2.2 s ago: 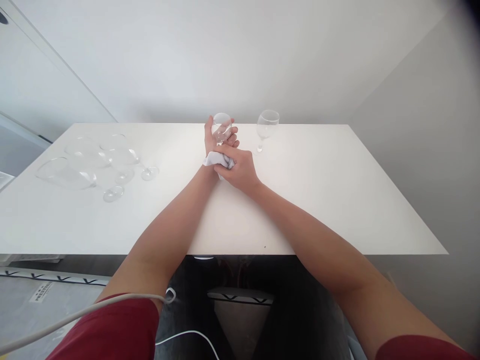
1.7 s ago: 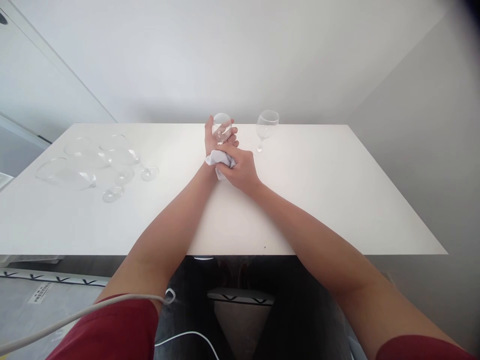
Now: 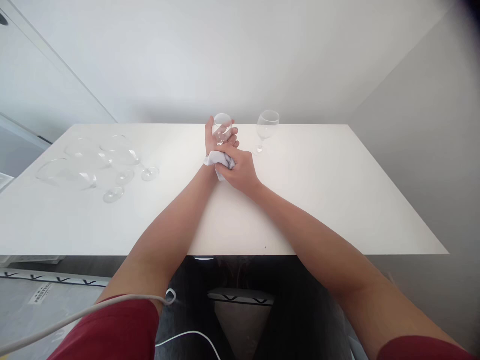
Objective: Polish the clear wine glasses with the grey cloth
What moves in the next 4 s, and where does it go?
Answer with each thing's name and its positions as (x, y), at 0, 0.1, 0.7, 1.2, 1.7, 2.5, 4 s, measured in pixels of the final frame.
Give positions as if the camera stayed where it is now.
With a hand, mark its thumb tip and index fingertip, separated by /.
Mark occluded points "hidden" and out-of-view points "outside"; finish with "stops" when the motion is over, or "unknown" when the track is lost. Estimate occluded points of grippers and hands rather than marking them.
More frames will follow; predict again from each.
grey cloth: (219, 160) (220, 161) (218, 162) (218, 162) (219, 161) (219, 158) (209, 175)
left hand: (206, 111)/(230, 121) (207, 110)/(230, 121) (204, 111)/(228, 120) (207, 110)/(229, 119) (205, 111)/(228, 123) (206, 112)/(226, 117) (233, 124)/(221, 109)
right hand: (217, 164)/(211, 156) (217, 164)/(211, 156) (219, 163)/(212, 156) (218, 163)/(212, 156) (219, 164)/(211, 156) (223, 162)/(211, 153) (214, 170)/(202, 171)

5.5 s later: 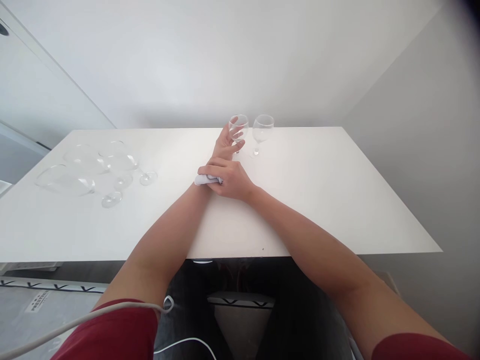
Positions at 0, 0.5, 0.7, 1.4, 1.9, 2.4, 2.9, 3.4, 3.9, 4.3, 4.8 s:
grey cloth: (208, 179) (207, 180) (207, 179) (207, 178) (215, 170) (217, 171) (217, 166) (213, 162) (206, 168) (204, 164) (210, 156)
clear wine glass: (125, 160) (125, 160) (125, 160) (125, 160) (125, 160) (125, 160) (168, 146) (187, 146) (190, 146) (187, 147) (179, 149)
left hand: (244, 141)/(239, 119) (244, 142)/(238, 119) (243, 142)/(237, 119) (236, 131)/(230, 114) (171, 129)/(178, 121) (108, 160)/(137, 147) (153, 139)/(162, 137) (181, 125)/(192, 142) (187, 126)/(193, 146) (181, 128)/(186, 144) (169, 130)/(178, 144)
right hand: (211, 175)/(200, 176) (211, 175)/(200, 177) (211, 175)/(200, 176) (212, 175)/(200, 176) (218, 170)/(206, 169) (221, 173)/(208, 170) (219, 163)/(213, 154) (210, 160)/(210, 158) (206, 172)/(198, 163) (206, 171)/(197, 158) (217, 163)/(221, 160)

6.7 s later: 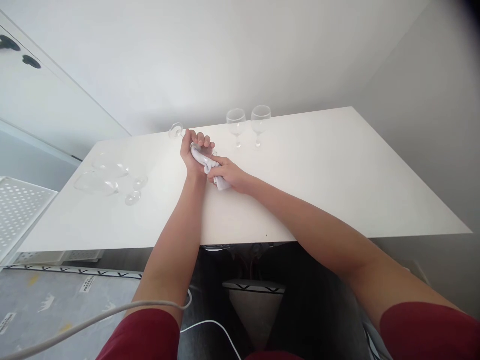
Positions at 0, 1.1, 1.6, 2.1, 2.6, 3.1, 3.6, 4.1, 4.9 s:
grey cloth: (210, 166) (212, 158) (214, 158) (214, 154) (211, 160) (211, 157) (209, 161) (218, 142) (260, 119)
clear wine glass: (194, 146) (200, 138) (198, 138) (200, 134) (199, 140) (194, 145) (192, 147) (189, 144) (231, 135)
left hand: (184, 126)/(195, 143) (186, 123)/(202, 131) (179, 123)/(201, 128) (184, 122)/(199, 121) (188, 123)/(200, 130) (184, 127)/(191, 138) (166, 126)/(190, 141) (168, 129)/(187, 137) (191, 123)/(215, 136)
right hand: (210, 176)/(201, 167) (209, 169)/(198, 151) (212, 168)/(201, 148) (214, 167)/(202, 143) (210, 173)/(201, 158) (208, 169)/(207, 161) (208, 174)/(208, 168) (217, 150)/(214, 141) (249, 125)/(246, 120)

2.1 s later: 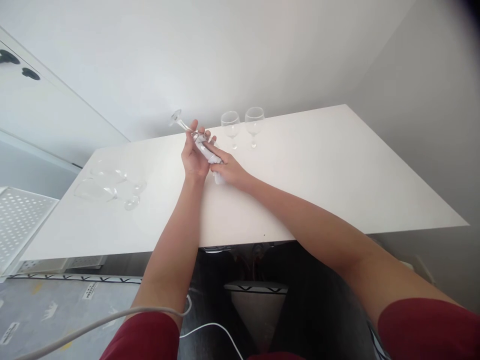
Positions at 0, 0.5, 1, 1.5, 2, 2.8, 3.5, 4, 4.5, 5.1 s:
grey cloth: (211, 157) (207, 163) (207, 159) (205, 163) (214, 145) (253, 121) (245, 122) (217, 141) (218, 154) (223, 149)
clear wine glass: (196, 138) (195, 144) (191, 149) (188, 151) (186, 148) (226, 137) (233, 144) (219, 135) (213, 144) (224, 147)
left hand: (180, 126)/(194, 124) (184, 127)/(196, 133) (180, 131)/(188, 142) (162, 131)/(187, 145) (164, 133)/(183, 141) (186, 127)/(211, 139) (226, 158)/(233, 162) (215, 140)/(211, 154) (212, 140)/(207, 161) (220, 148)/(210, 163)
right hand: (211, 170)/(199, 146) (207, 175)/(198, 161) (205, 172)/(203, 164) (204, 177)/(205, 171) (213, 152)/(210, 144) (242, 127)/(240, 122) (248, 130)/(240, 125) (220, 150)/(213, 133) (226, 137)/(217, 153) (213, 153)/(214, 155)

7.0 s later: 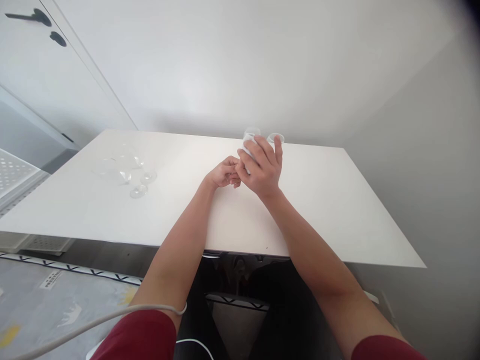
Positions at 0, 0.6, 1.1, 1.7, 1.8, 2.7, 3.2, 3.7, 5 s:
grey cloth: (255, 151) (264, 147) (244, 159) (245, 170) (242, 179) (241, 189) (238, 175) (248, 189) (242, 225)
clear wine glass: (249, 160) (252, 154) (245, 147) (244, 153) (235, 157) (222, 160) (213, 150) (232, 155) (272, 164)
left hand: (245, 169)/(233, 177) (246, 158)/(239, 175) (241, 148)/(237, 163) (226, 145)/(243, 142) (228, 148)/(245, 147) (220, 148)/(230, 150) (211, 140)/(215, 138) (236, 162)/(228, 144) (259, 185)/(256, 177)
right hand: (240, 158)/(238, 155) (279, 147)/(275, 123) (244, 160)/(242, 136) (236, 158)/(238, 160) (233, 161)/(235, 166) (223, 167)/(225, 178) (251, 150)/(243, 159) (241, 152)/(245, 171) (219, 236)/(234, 235)

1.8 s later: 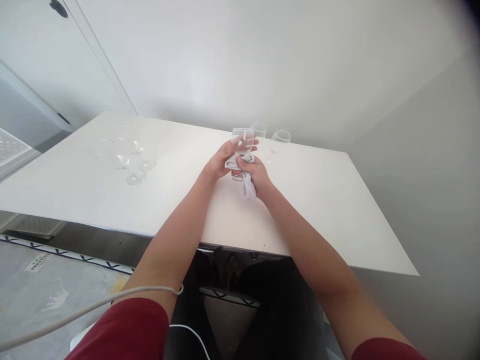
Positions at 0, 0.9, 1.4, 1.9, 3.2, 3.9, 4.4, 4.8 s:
grey cloth: (245, 174) (243, 184) (240, 170) (249, 185) (242, 220) (242, 219) (245, 220) (246, 219)
clear wine glass: (242, 148) (228, 150) (219, 140) (238, 145) (277, 160) (281, 160) (284, 158) (286, 158)
left hand: (233, 140)/(250, 141) (225, 140)/(234, 143) (216, 130)/(220, 129) (240, 156)/(233, 137) (261, 181)/(258, 173) (262, 177)/(262, 174) (263, 174)/(265, 171) (264, 172)/(268, 171)
right hand: (238, 154)/(238, 160) (226, 160)/(227, 172) (256, 144)/(247, 154) (246, 146)/(248, 166) (218, 229)/(234, 230) (220, 225)/(232, 230) (224, 226)/(234, 232) (225, 228)/(235, 234)

